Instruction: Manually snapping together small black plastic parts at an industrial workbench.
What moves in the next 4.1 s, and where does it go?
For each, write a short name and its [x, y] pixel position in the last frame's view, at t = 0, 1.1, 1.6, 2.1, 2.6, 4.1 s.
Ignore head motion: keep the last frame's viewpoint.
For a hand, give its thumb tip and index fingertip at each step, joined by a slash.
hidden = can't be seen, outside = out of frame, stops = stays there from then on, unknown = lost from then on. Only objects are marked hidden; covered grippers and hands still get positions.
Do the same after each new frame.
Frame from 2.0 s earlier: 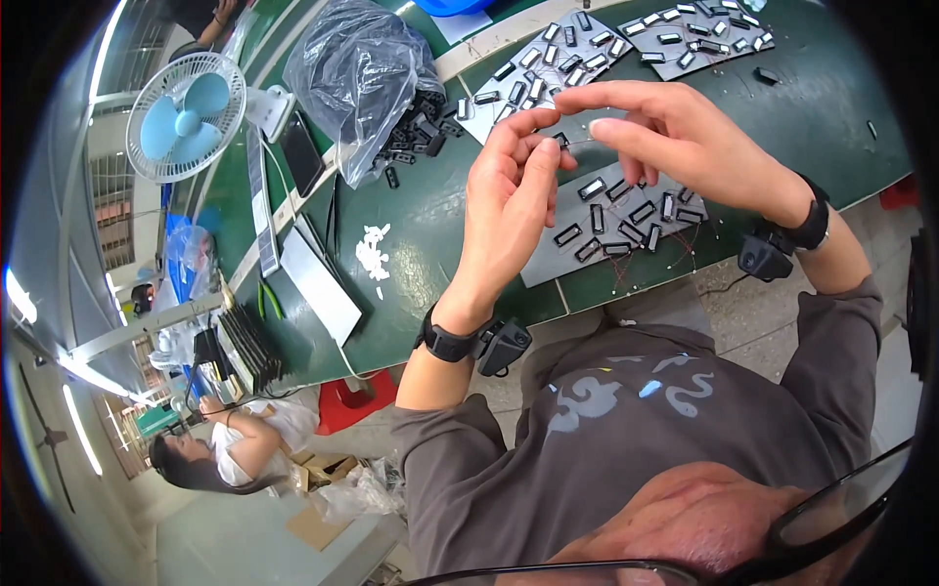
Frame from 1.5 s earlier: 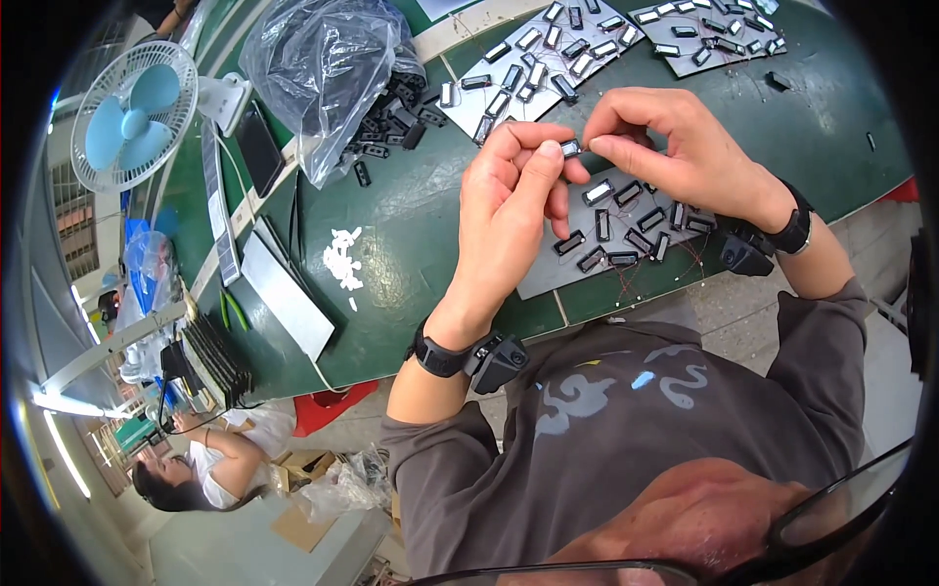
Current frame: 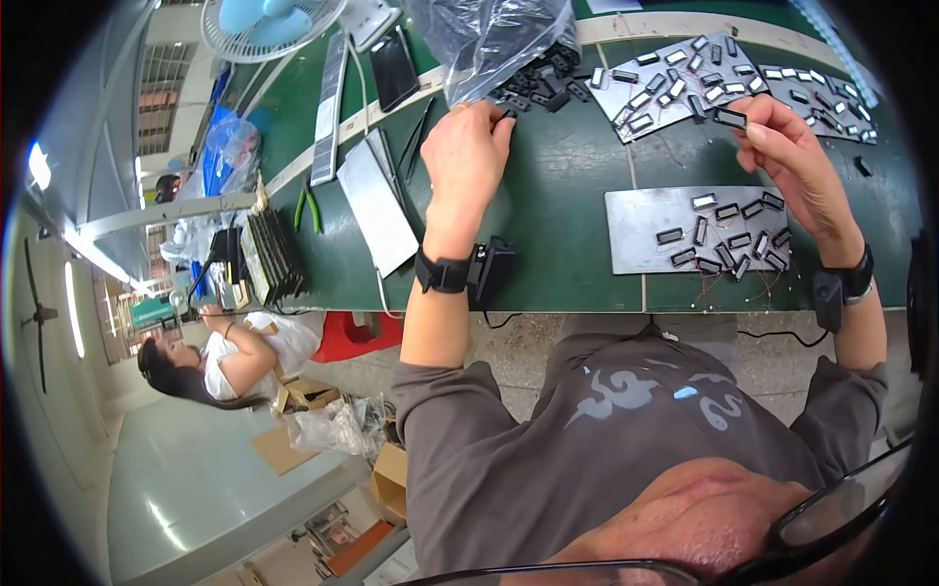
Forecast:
small black and silver speaker module: [731, 119] [719, 115] [717, 114] [710, 113] [708, 125] [702, 150]
small black plastic cover: [508, 116] [694, 133] [694, 129] [681, 118] [667, 106] [697, 146]
left hand: [511, 121]/[492, 121] [698, 148]/[696, 122] [689, 144]/[690, 119] [672, 134]/[676, 105] [668, 125]/[662, 93] [690, 161]/[690, 139]
right hand: [752, 131]/[744, 127] [750, 124]/[742, 128] [745, 121]/[738, 131] [738, 120]/[732, 126] [733, 132]/[730, 139] [714, 155]/[715, 165]

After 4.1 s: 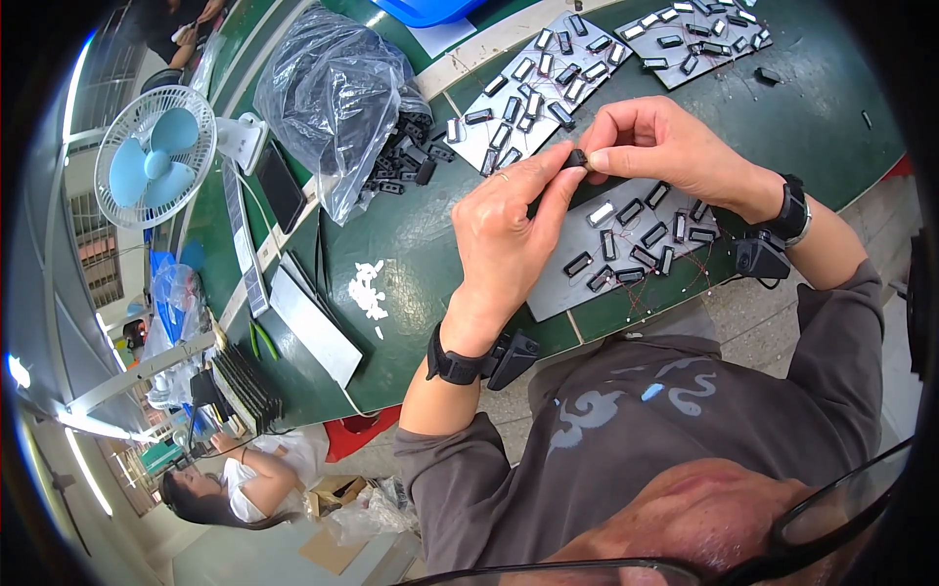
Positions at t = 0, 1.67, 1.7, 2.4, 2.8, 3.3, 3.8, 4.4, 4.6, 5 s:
small black and silver speaker module: [581, 158] [617, 140] [617, 139] [596, 191] stops
small black plastic cover: [575, 157] [617, 136] [617, 135] [596, 191] stops
small black and silver speaker module: [600, 214] [605, 212] [605, 212] [571, 170] [569, 170] [581, 178] [581, 180] [587, 183] [586, 183] [586, 175]
left hand: [572, 178]/[564, 154] [592, 217]/[588, 198] [596, 219]/[593, 199] [568, 186]/[555, 178] [570, 185]/[553, 173] [573, 187]/[584, 174] [572, 187]/[585, 180] [574, 185]/[585, 187] [573, 186]/[584, 192] [580, 184]/[590, 167]
right hand: [594, 161]/[600, 168] [640, 149]/[647, 128] [641, 150]/[649, 129] [620, 103]/[587, 94] [605, 161]/[583, 173] [617, 166]/[613, 160] [611, 179]/[618, 179] [604, 178]/[611, 183] [603, 179]/[616, 185] [600, 173]/[617, 178]

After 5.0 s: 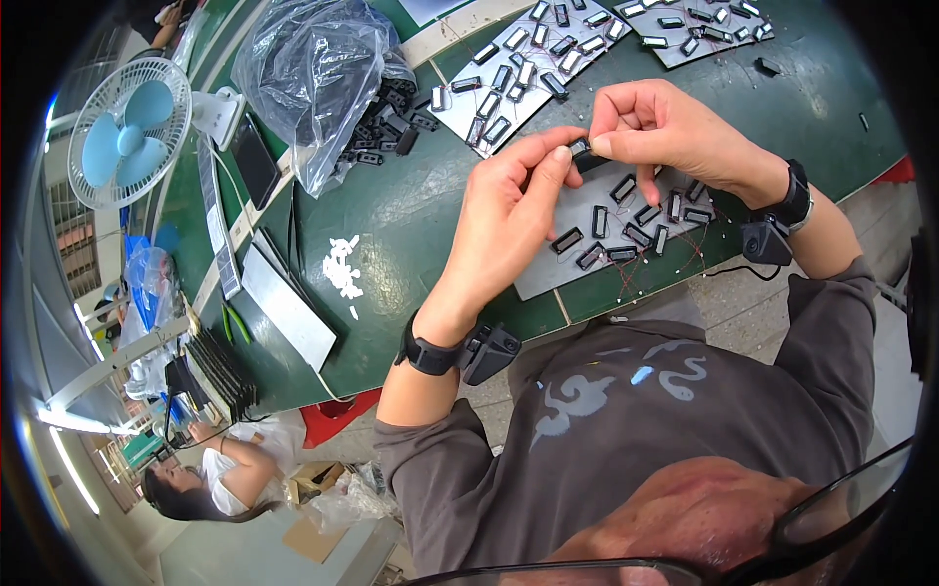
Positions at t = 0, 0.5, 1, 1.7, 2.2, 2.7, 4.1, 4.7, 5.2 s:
small black and silver speaker module: [580, 148] [573, 149] [575, 149] [576, 150] [581, 149] [586, 146] [584, 155] [576, 149] [596, 105]
left hand: [573, 157]/[582, 142] [578, 157]/[578, 132] [581, 158]/[581, 131] [582, 162]/[584, 132] [582, 160]/[589, 132] [584, 155]/[585, 115] [564, 151]/[575, 143] [555, 149]/[569, 142] [402, 121]/[401, 116]

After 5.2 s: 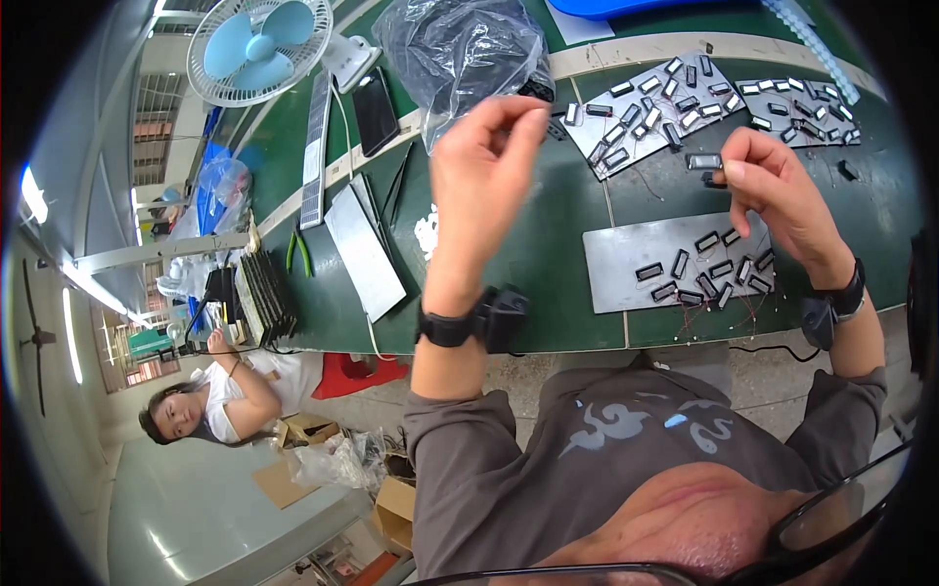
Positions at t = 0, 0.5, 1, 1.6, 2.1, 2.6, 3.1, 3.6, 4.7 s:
small black and silver speaker module: [704, 161] [712, 154] [708, 151] [705, 157] [704, 161] [699, 160] [702, 155] [719, 136] [699, 145]
small black plastic cover: hidden [527, 142] [544, 126] [560, 131] [583, 135] [585, 134] [622, 159] hidden [666, 180]
left hand: [544, 120]/[542, 116] [527, 147]/[518, 138] [540, 132]/[534, 116] [535, 129]/[550, 111] [579, 149]/[566, 104] [576, 147]/[536, 83] [605, 163]/[613, 149] [689, 174]/[697, 158] [658, 191]/[670, 148]
right hand: [726, 165]/[729, 177] [737, 160]/[735, 165] [729, 156]/[734, 164] [726, 161]/[731, 168] [726, 165]/[733, 174] [721, 167]/[725, 171] [724, 163]/[726, 165] [740, 144]/[741, 151] [729, 153]/[718, 156]

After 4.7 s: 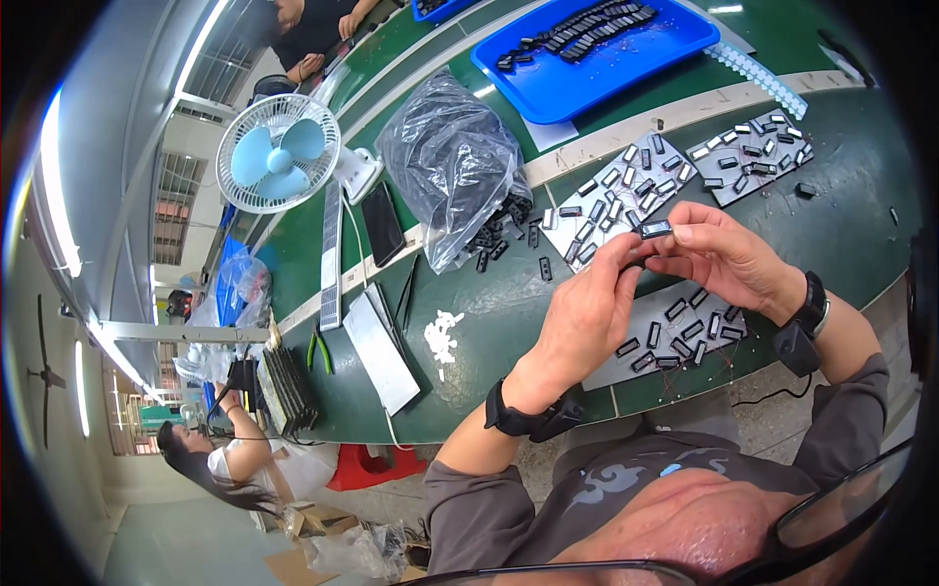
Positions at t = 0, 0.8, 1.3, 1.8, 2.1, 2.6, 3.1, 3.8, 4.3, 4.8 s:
small black and silver speaker module: [654, 229] hidden hidden hidden hidden hidden [622, 240] [618, 249] [624, 251] [657, 241]
small black plastic cover: [634, 264] hidden hidden hidden hidden [579, 247] [581, 249] [579, 253] [574, 252] [641, 250]
left hand: [629, 274]/[633, 235] [603, 266]/[615, 238] [604, 265]/[622, 241] [601, 266]/[621, 240] [601, 268]/[620, 241] [583, 258]/[589, 233] [584, 256]/[586, 228] [584, 262]/[586, 233] [581, 261]/[583, 230] [633, 259]/[641, 233]
right hand: [681, 229]/[673, 233] [660, 227]/[648, 228] [659, 233]/[648, 235] unknown

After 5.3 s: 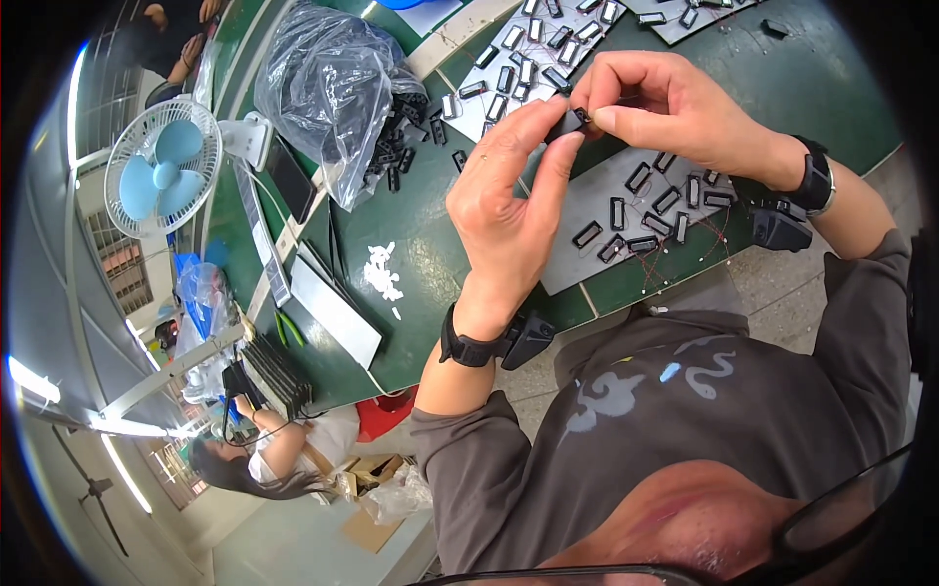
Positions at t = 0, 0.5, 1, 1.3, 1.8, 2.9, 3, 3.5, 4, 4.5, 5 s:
small black and silver speaker module: hidden hidden hidden [625, 102] hidden [683, 82] [680, 80] [683, 83] [689, 77] [691, 65] [691, 65]
small black plastic cover: hidden hidden hidden [625, 99] hidden [684, 79] [681, 76] [683, 79] [689, 74] [692, 63] [691, 62]
small black and silver speaker module: [578, 117] [581, 123] [581, 128] [577, 124] [606, 173] [629, 106] [629, 106] [632, 105] [664, 81] [689, 84] [691, 81]
small black plastic cover: [565, 126] [568, 127] [578, 130] [575, 118] [606, 171] [627, 103] [627, 103] [630, 101] [663, 79] [690, 81] [692, 78]
left hand: [571, 147]/[557, 113] [572, 146]/[557, 113] [568, 144]/[565, 117] [574, 147]/[551, 120] [605, 184]/[586, 179] [575, 130]/[572, 126] [589, 124]/[581, 118] [620, 114]/[606, 97] [645, 93]/[632, 73] [671, 88]/[663, 70] [672, 88]/[664, 71]
right hand: [600, 119]/[620, 126] [599, 129]/[617, 132] [595, 140]/[601, 138] [602, 128]/[599, 116] [625, 178]/[621, 157] [704, 88]/[694, 62] [704, 89]/[690, 64] [707, 84]/[695, 59] [711, 84]/[708, 66] [717, 70]/[717, 61] [714, 69]/[712, 56]

